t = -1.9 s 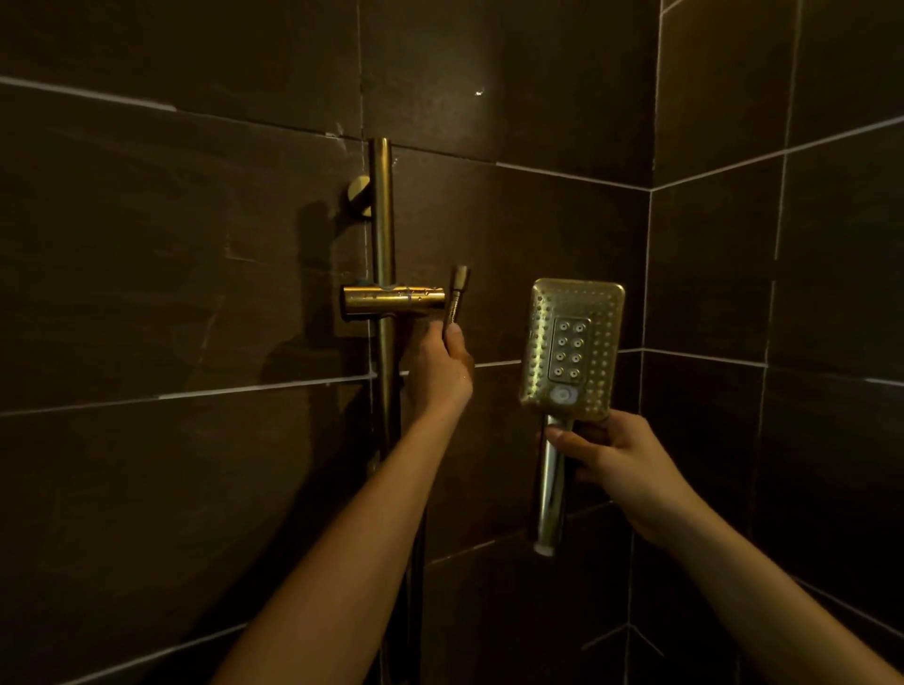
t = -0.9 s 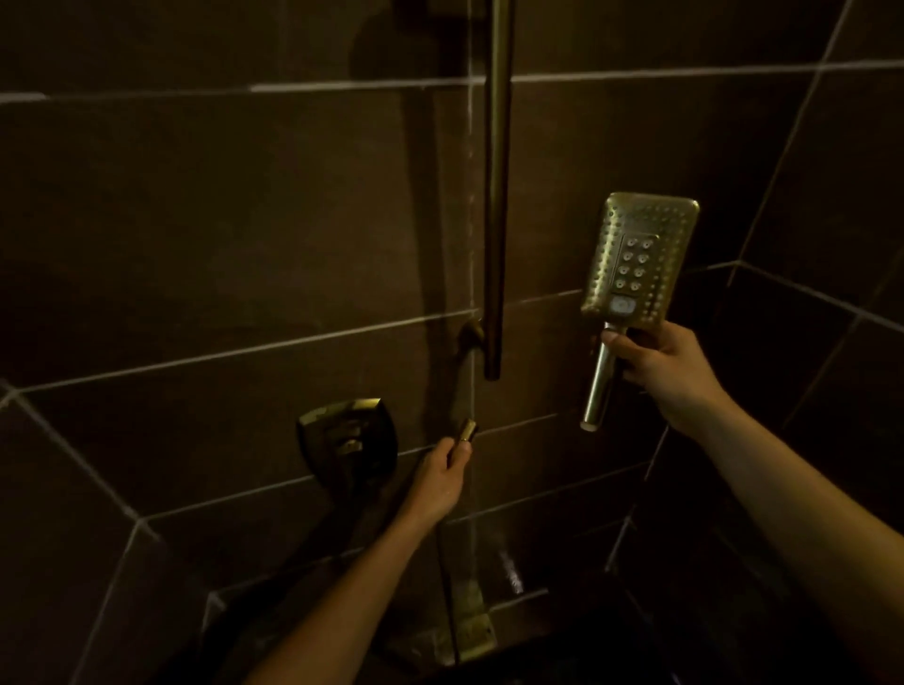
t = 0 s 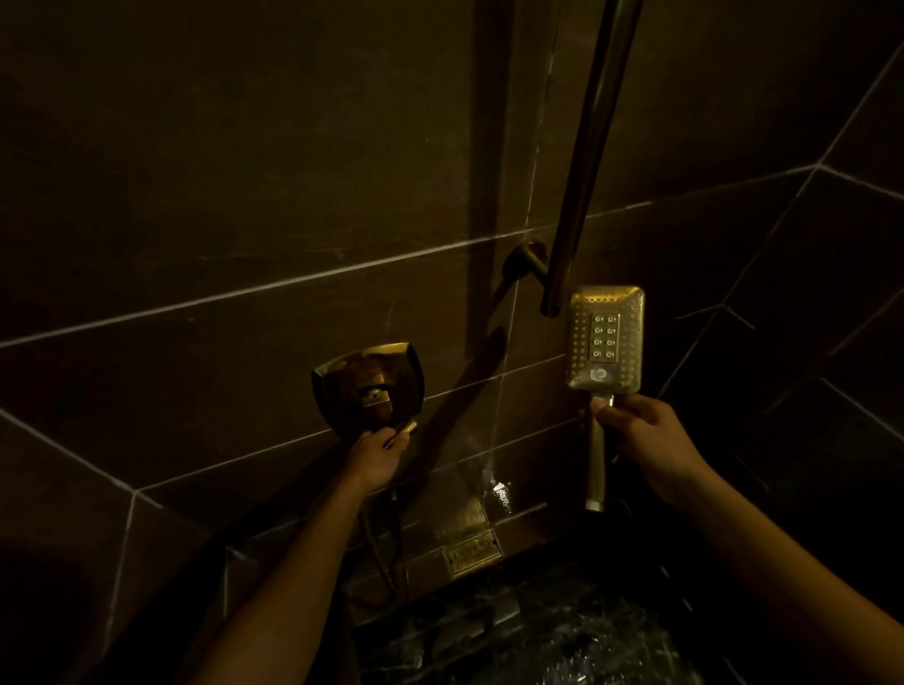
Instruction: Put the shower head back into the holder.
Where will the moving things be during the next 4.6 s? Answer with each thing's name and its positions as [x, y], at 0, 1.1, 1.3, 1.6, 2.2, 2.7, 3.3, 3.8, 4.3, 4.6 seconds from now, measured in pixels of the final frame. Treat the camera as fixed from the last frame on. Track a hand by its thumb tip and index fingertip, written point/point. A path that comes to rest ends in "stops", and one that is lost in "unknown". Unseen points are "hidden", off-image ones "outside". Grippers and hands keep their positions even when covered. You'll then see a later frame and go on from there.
rectangular metal shower head: [605, 356] [603, 413] [614, 428] [657, 433] [710, 444] [714, 447] [724, 447] stops
shower hose with metal connector: [397, 436] [454, 469] [528, 461] [611, 457] [669, 459] [681, 460] [693, 433] [690, 414] [692, 412] [697, 415]
left hand: [403, 433]/[401, 447] [468, 463]/[469, 488] [544, 457]/[538, 482] [622, 452]/[604, 469] [678, 458]/[659, 468] [697, 461]/[673, 473] [704, 433]/[676, 440] [699, 418]/[671, 422] [701, 419]/[675, 423] [707, 422]/[676, 424]
right hand: [597, 403]/[585, 402] [604, 450]/[591, 460] [613, 458]/[603, 467] [651, 458]/[640, 461] [710, 478]/[695, 479] [715, 481]/[695, 481] [719, 480]/[701, 483] stops

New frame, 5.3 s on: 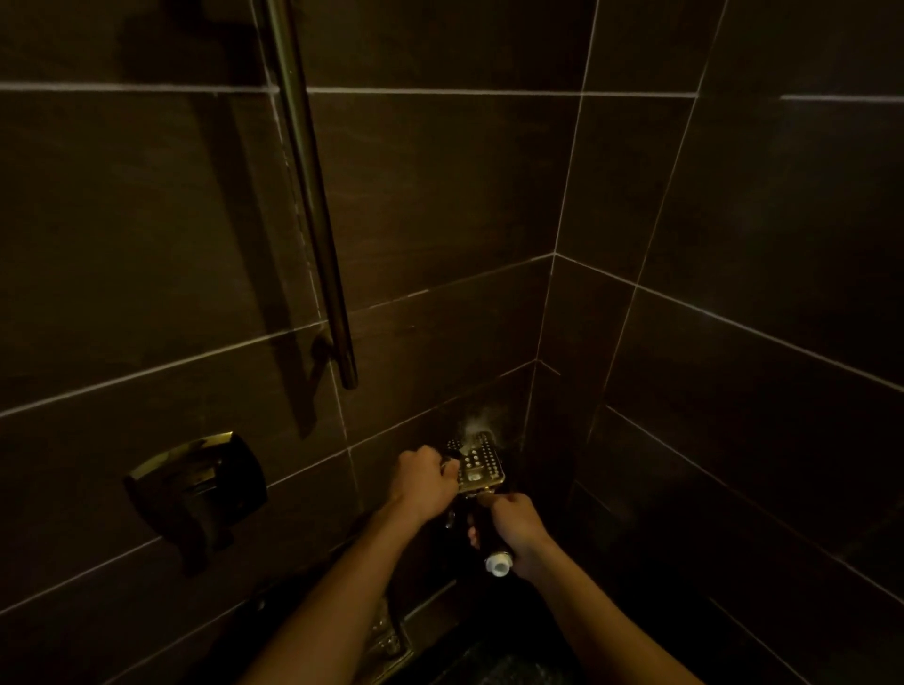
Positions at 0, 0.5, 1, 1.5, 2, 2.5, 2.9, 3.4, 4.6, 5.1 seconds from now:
rectangular metal shower head: [479, 470] [482, 466] [488, 460] [489, 451] [495, 438] [507, 441] [503, 446] [500, 444] [439, 389] [448, 370]
shower hose with metal connector: [448, 459] [459, 465] [459, 460] [470, 466] [500, 456] [490, 430] [476, 432] [477, 441] [248, 504] [245, 507]
metal faucet lever: [205, 514] [205, 514] [205, 514] [205, 514] [205, 514] [205, 514] [205, 514] [205, 514] [206, 494] [207, 501]
left hand: [456, 459]/[445, 478] [462, 467]/[450, 480] [462, 464]/[450, 473] [475, 466]/[462, 475] [505, 455]/[493, 470] [495, 433]/[482, 442] [479, 431]/[467, 444] [478, 442]/[467, 457] [247, 504]/[242, 519] [249, 506]/[239, 523]
right hand: [482, 502]/[469, 512] [486, 498]/[472, 504] [494, 495]/[481, 502] [493, 485]/[480, 488] [502, 476]/[488, 482] [501, 473]/[490, 482] [506, 476]/[494, 482] [501, 473]/[489, 481] [437, 419]/[429, 422] [440, 410]/[433, 396]

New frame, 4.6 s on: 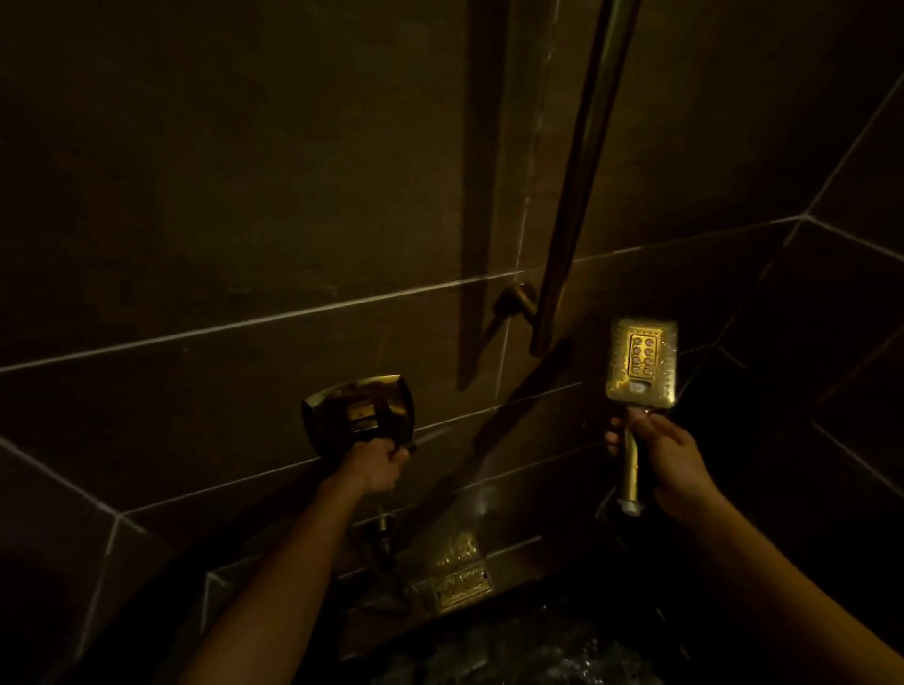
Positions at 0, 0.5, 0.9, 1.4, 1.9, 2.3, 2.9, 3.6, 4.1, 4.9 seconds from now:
rectangular metal shower head: [640, 376] [659, 357] [698, 347] [733, 329] [821, 309] [898, 272] outside [888, 295] [849, 333] [863, 359]
shower hose with metal connector: [404, 449] [401, 452] [406, 455] [524, 479] [706, 503] [737, 483] [783, 475] [736, 517] [725, 556] [716, 568]
left hand: [405, 450]/[396, 462] [405, 452]/[393, 466] [411, 456]/[405, 458] [535, 486]/[535, 489] [728, 514]/[718, 519] [759, 499]/[746, 472] [795, 489]/[814, 487] [766, 529]/[773, 520] [747, 568]/[748, 563] [750, 581]/[713, 555]
right hand: [633, 412]/[619, 412] [639, 402]/[630, 383] [674, 395]/[667, 371] [714, 383]/[701, 357] [774, 375]/[768, 351] [841, 352]/[826, 326] [889, 332]/[871, 302] [798, 432]/[799, 388] [827, 458]/[801, 422] [747, 452]/[742, 430]

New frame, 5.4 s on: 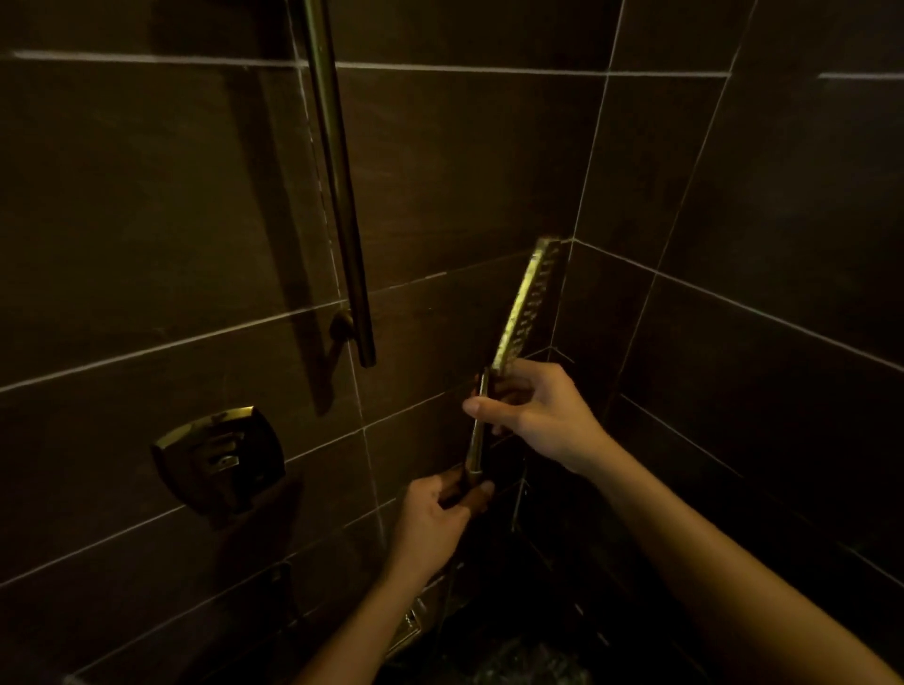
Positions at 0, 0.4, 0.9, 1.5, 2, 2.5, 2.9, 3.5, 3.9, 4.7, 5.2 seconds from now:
rectangular metal shower head: [520, 322] [494, 316] [466, 320] [496, 318] [519, 315] [499, 318] [472, 313] [430, 333] [458, 320] [490, 337] [446, 333]
shower hose with metal connector: [470, 487] [483, 494] [472, 494] [475, 502] [469, 493] [461, 502] [469, 506] [463, 518] [460, 524] [438, 532] [454, 538]
left hand: [489, 488]/[489, 487] [505, 493]/[487, 489] [490, 501]/[461, 488] [496, 508]/[497, 505] [493, 497]/[466, 484] [483, 507]/[487, 507] [492, 506]/[468, 501] [478, 517]/[446, 503] [479, 524]/[449, 511] [460, 526]/[455, 536] [476, 541]/[472, 539]
right hand: [469, 401]/[474, 381] [459, 403]/[463, 369] [460, 397]/[458, 401] [455, 417]/[478, 407] [455, 400]/[460, 381] [449, 417]/[465, 390] [452, 409]/[442, 390] [450, 431]/[440, 408] [430, 430]/[432, 423] [441, 436]/[434, 416] [440, 443]/[420, 415]

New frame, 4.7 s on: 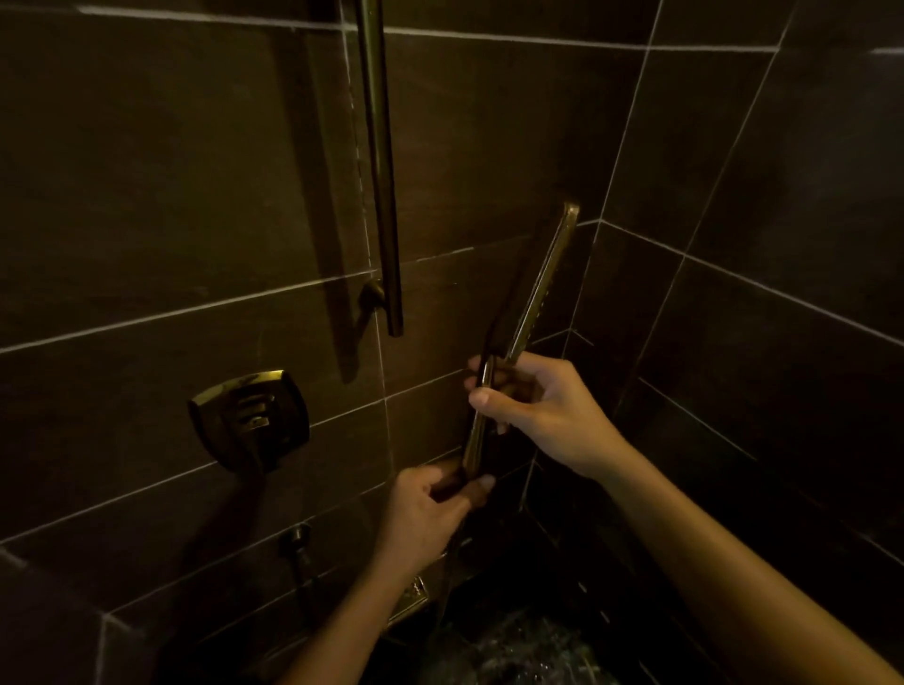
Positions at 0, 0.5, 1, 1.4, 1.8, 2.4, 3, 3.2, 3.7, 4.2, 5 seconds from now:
rectangular metal shower head: [528, 302] [485, 296] [441, 308] [485, 287] [495, 285] [528, 282] [530, 273] [527, 261] [477, 288] [468, 367] [540, 407]
shower hose with metal connector: [466, 489] [483, 494] [475, 494] [471, 487] [479, 484] [479, 492] [499, 513] [497, 502] [483, 498] [492, 517] [514, 559]
left hand: [488, 484]/[482, 494] [504, 496]/[499, 497] [505, 486]/[482, 480] [495, 475]/[466, 465] [503, 482]/[476, 473] [503, 483]/[502, 494] [564, 481]/[542, 510] [539, 468]/[543, 478] [511, 451]/[516, 462] [290, 462]/[273, 460] [263, 475]/[252, 455]
right hand: [477, 394]/[469, 377] [476, 401]/[456, 375] [475, 402]/[454, 381] [462, 399]/[479, 381] [475, 379]/[464, 372] [482, 385]/[489, 369] [473, 360]/[502, 385] [472, 342]/[505, 364] [462, 337]/[465, 365] [460, 413]/[472, 408] [516, 446]/[531, 459]

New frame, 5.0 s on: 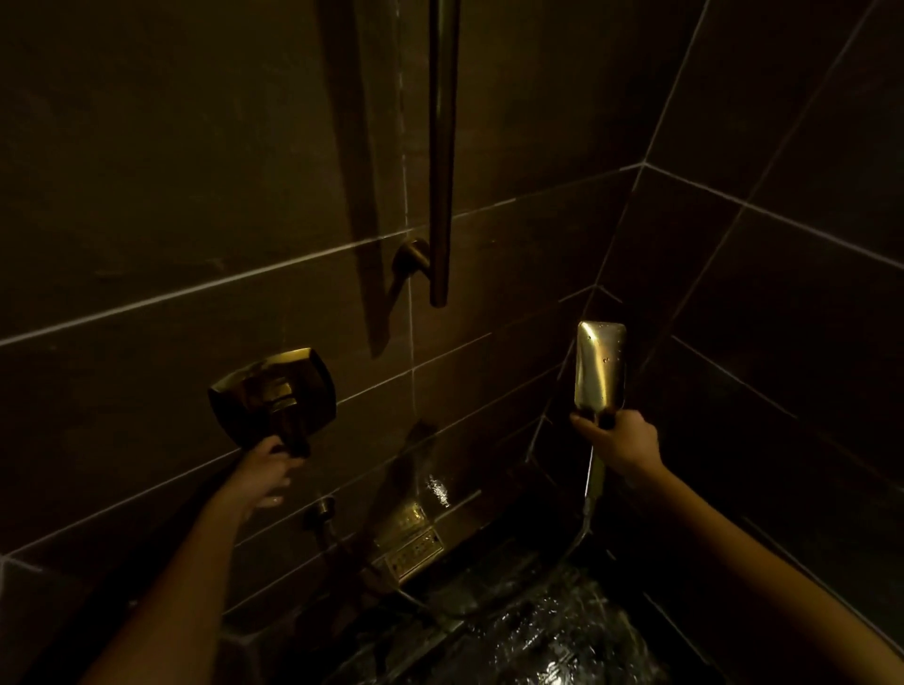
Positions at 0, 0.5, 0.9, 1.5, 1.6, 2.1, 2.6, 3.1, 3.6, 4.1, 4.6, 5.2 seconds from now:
rectangular metal shower head: [599, 379] [626, 390] [640, 395] [640, 419] [636, 422] [649, 400] [629, 406] [617, 395] [627, 358] [636, 260] [635, 109] outside
shower hose with metal connector: [581, 537] [593, 534] [602, 540] [653, 576] [665, 584] [633, 539] [625, 558] [635, 544] [575, 497] [626, 423] [605, 309] [626, 97]
metal faucet lever: [288, 424] [287, 422] [288, 421] [290, 422] [290, 424] [291, 420] [293, 418] [299, 419] [314, 411] [314, 411] [314, 411] hidden
left hand: [300, 462]/[282, 439] [300, 462]/[286, 445] [299, 448]/[291, 445] [295, 447]/[292, 443] [295, 447]/[292, 443] [293, 445]/[290, 443] [293, 451]/[294, 447] [311, 436]/[309, 434] [548, 468]/[544, 444] [614, 399]/[621, 383] [606, 280]/[611, 272] outside
right hand: [574, 421]/[589, 433] [600, 432]/[605, 436] [618, 438]/[622, 440] [631, 466]/[645, 467] [630, 465]/[647, 470] [631, 446]/[637, 453] [618, 454]/[629, 452] [612, 441]/[615, 439] [600, 390]/[594, 389] [626, 311]/[606, 305] [609, 211]/[597, 195] outside

